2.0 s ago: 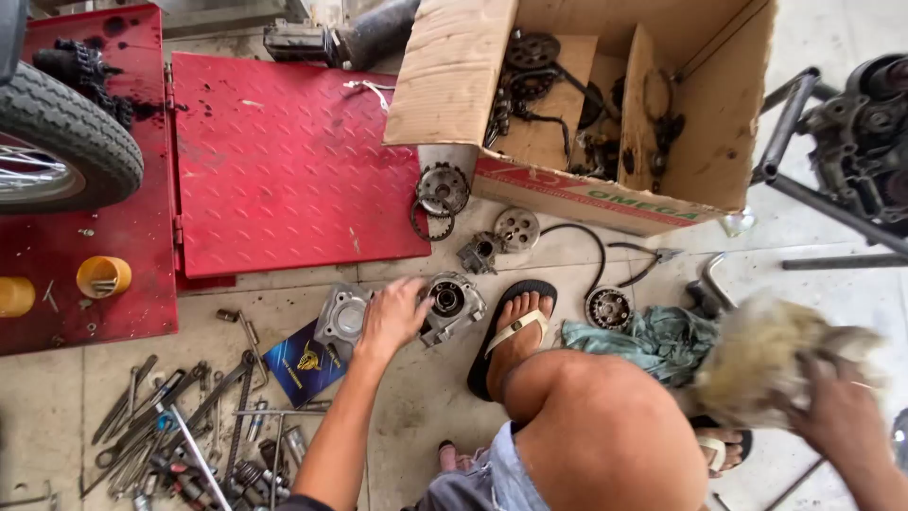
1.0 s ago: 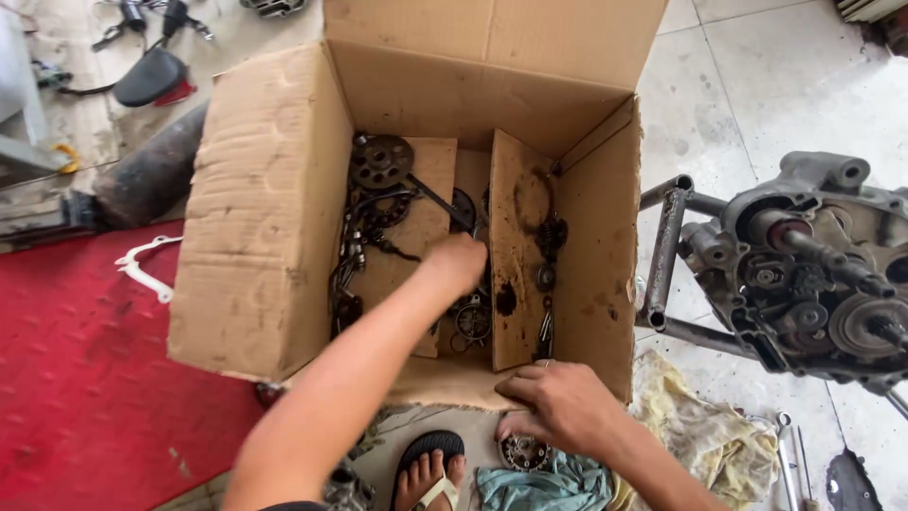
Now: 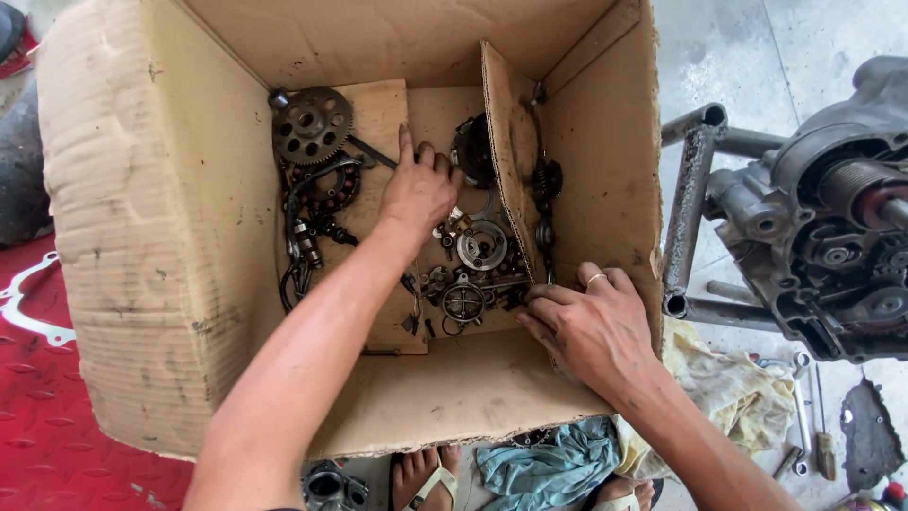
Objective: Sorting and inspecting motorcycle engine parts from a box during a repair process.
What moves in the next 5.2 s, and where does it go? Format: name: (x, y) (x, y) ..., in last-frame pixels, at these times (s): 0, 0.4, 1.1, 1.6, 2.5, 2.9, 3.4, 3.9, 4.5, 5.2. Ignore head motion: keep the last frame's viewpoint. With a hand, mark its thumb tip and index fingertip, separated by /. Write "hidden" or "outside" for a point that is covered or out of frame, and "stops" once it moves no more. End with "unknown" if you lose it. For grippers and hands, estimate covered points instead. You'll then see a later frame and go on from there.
stained yellow rag: (717, 397) (717, 397) (717, 397) (717, 397) (717, 397) (717, 397) (717, 397) (694, 418) (730, 410) (710, 433)
black flywheel rotor: (453, 206) (471, 211) outside (651, 490) (621, 461) (621, 461) (577, 384) (614, 442) (649, 492) (604, 451)
cardboard box: (404, 227) (400, 230) (476, 344) stops
left hand: (438, 184)/(446, 172) (460, 247)/(486, 161) outside outside outside (521, 466)/(522, 445) (551, 382)/(538, 363) (603, 441)/(579, 383) (639, 496)/(615, 423) (571, 396)/(591, 384)
right hand: (527, 316)/(537, 311) (524, 318)/(528, 314) outside/(559, 439) (651, 471)/(639, 441) (649, 443)/(689, 431) (662, 438)/(668, 433) (667, 442)/(662, 434) (613, 463)/(607, 422) (738, 451)/(729, 420) (645, 458)/(644, 451)

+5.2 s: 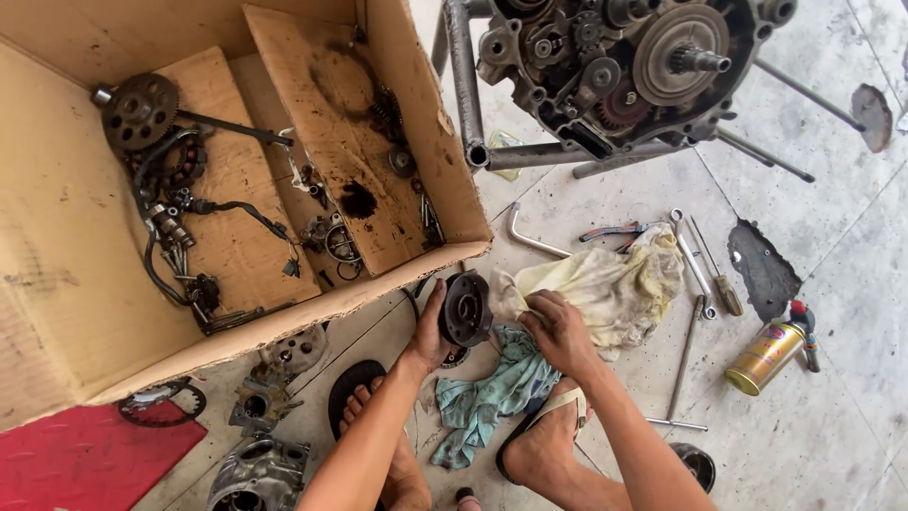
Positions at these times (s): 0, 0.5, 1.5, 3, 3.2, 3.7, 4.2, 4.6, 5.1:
stained yellow rag: (603, 291) (594, 310) (621, 306) (554, 358) stops
black flywheel rotor: (465, 309) (464, 319) (632, 436) outside (691, 466) (549, 340) (510, 263) (458, 222) hidden
cardboard box: (241, 185) (241, 185) (241, 185) (241, 185) (241, 185) (238, 175) (206, 189) (233, 211) (208, 193)
left hand: (441, 282)/(469, 274) (464, 310)/(475, 284) outside/(721, 430) (608, 476)/(683, 427) (548, 278)/(621, 304) (370, 350)/(303, 286) (269, 395)/(269, 393) (235, 150)/(235, 145) (268, 206)/(275, 210)
right hand: (520, 313)/(520, 309) (492, 345)/(479, 321) (595, 364)/(575, 345) (670, 378)/(679, 339) outside (515, 376)/(534, 284) (477, 293)/(508, 232) (337, 211)/(309, 195) (348, 198)/(326, 170)

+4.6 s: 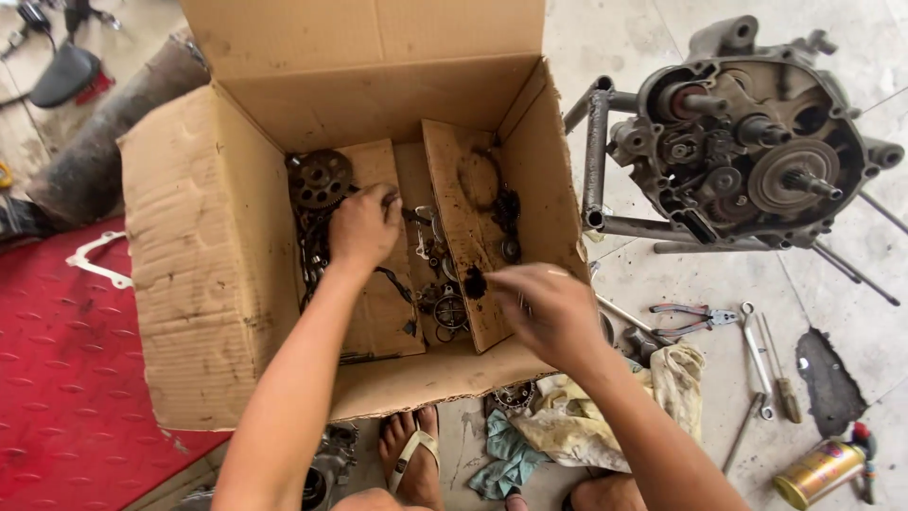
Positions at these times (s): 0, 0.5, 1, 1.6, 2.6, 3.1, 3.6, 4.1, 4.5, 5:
cardboard box: (383, 248) (368, 230) (366, 232) (385, 230) (390, 220) (389, 220) (393, 222) (391, 221) (392, 224) (381, 225)
stator coil with cable: (321, 227) (321, 227) (321, 227) hidden (348, 224) (378, 230) stops
left hand: (398, 203)/(395, 196) (398, 242)/(398, 243) (392, 238)/(390, 238) (359, 175)/(357, 163) (227, 141)/(165, 142) (232, 151)/(161, 145) stops
right hand: (499, 292)/(487, 280) (479, 261)/(467, 233) (482, 254)/(470, 234) (469, 258)/(456, 235) (343, 256)/(323, 212) (301, 275)/(291, 251) (332, 349)/(300, 320) (349, 267)/(330, 248) (334, 282)/(336, 279) (330, 242)/(323, 240)

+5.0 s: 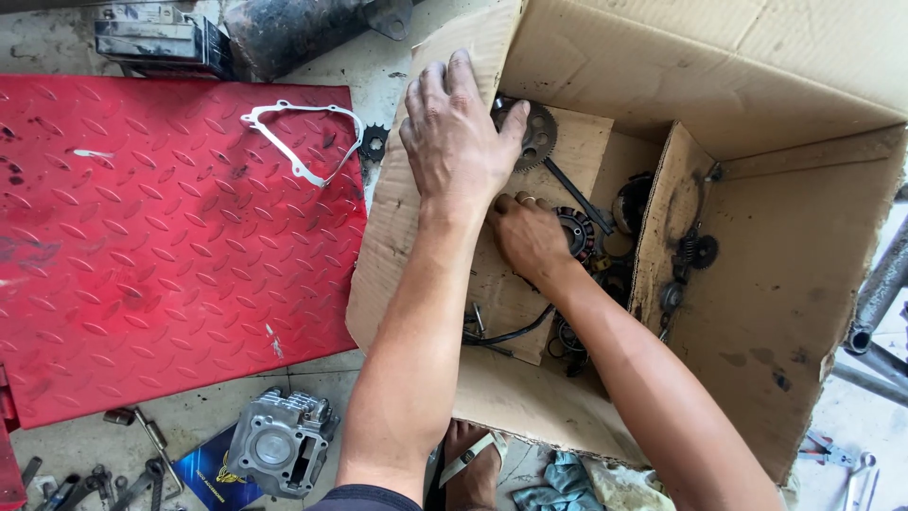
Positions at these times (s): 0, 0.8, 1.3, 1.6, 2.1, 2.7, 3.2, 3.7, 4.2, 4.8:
cardboard box: (617, 248) (623, 247) (573, 244) (540, 227) (529, 209) (560, 228) (574, 241) (587, 240) (606, 250) (606, 250)
small metal pin: hidden hidden (618, 288) (839, 479) (714, 409) (721, 418) hidden hidden hidden (829, 442)
left hand: (522, 108)/(455, 57) (530, 108)/(463, 58) (519, 106)/(483, 61) (488, 86)/(455, 56) (457, 70)/(436, 98) (495, 103)/(489, 61) (510, 109)/(504, 74) (515, 107)/(505, 66) (649, 181)/(664, 182) (615, 341)/(602, 344)
right hand: (512, 223)/(502, 217) (492, 224)/(500, 217) (618, 301)/(619, 288) (858, 499)/(860, 477) (716, 415)/(718, 411) (718, 430)/(720, 417) (716, 415)/(711, 400) (701, 416)/(704, 416) (701, 427)/(708, 412) (831, 444)/(833, 442)

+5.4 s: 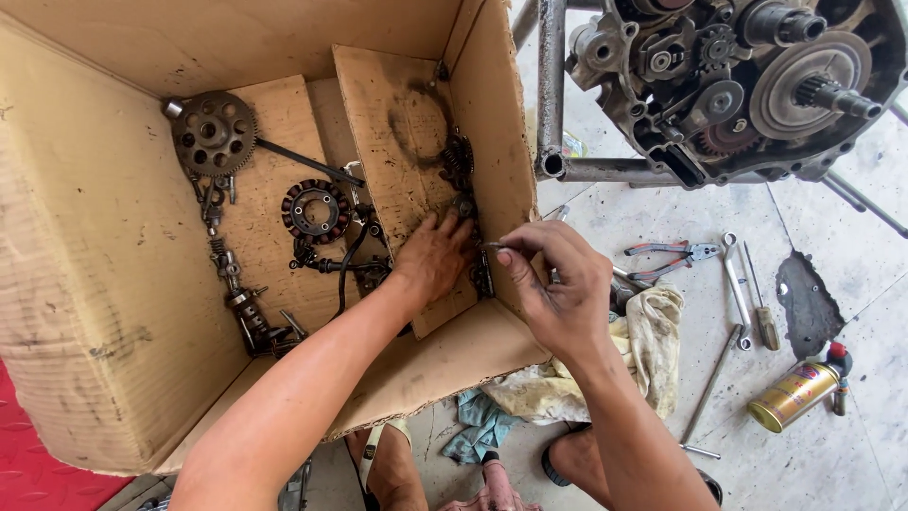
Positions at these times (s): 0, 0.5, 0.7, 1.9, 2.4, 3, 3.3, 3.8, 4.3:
cardboard box: (298, 220) (298, 220) (298, 220) (298, 220) (298, 220) (285, 218) (281, 219) stops
small metal pin: (494, 246) (491, 232) (499, 232) (489, 233) (488, 234) (450, 282) hidden hidden hidden
left hand: (448, 262)/(452, 255) (455, 252)/(459, 258) (435, 216)/(452, 184) (445, 201)/(464, 183) (434, 203)/(430, 185) (448, 234)/(442, 242) (465, 225)/(467, 230) (377, 321)/(401, 310) (388, 234)/(400, 212)
right hand: (501, 244)/(502, 242) (498, 232)/(501, 231) (503, 232)/(505, 229) (497, 233)/(499, 232) (496, 235)/(499, 231) (453, 278)/(452, 275) (482, 270)/(479, 266) (489, 275)/(476, 265) (490, 281)/(477, 267)

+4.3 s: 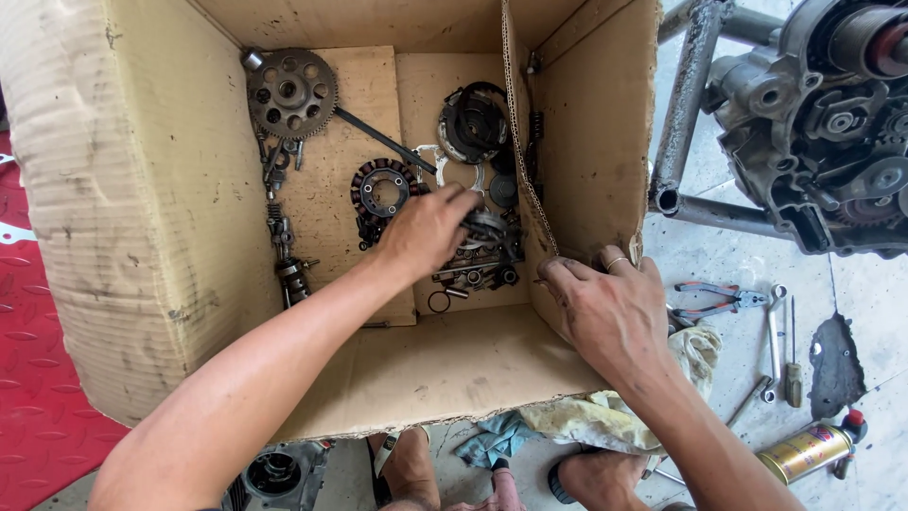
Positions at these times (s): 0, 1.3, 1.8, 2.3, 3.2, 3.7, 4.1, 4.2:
cardboard box: (376, 199) (399, 189) (397, 196) (395, 219) (351, 217) (317, 213) stops
round metal cover with cross ribs: (482, 227) (487, 208) stops
left hand: (458, 221)/(475, 201) (439, 240)/(443, 245) (349, 164)/(353, 162) (203, 122)/(88, 49) (187, 112)/(55, 41) (190, 117)/(50, 39) (191, 117)/(56, 43) (192, 117)/(60, 45)
right hand: (569, 294)/(555, 276) (566, 285)/(556, 277) (562, 278)/(560, 277) (551, 302)/(542, 273) (346, 242)/(326, 228) (315, 227)/(316, 223) (320, 161)/(286, 117) (325, 160)/(296, 121)

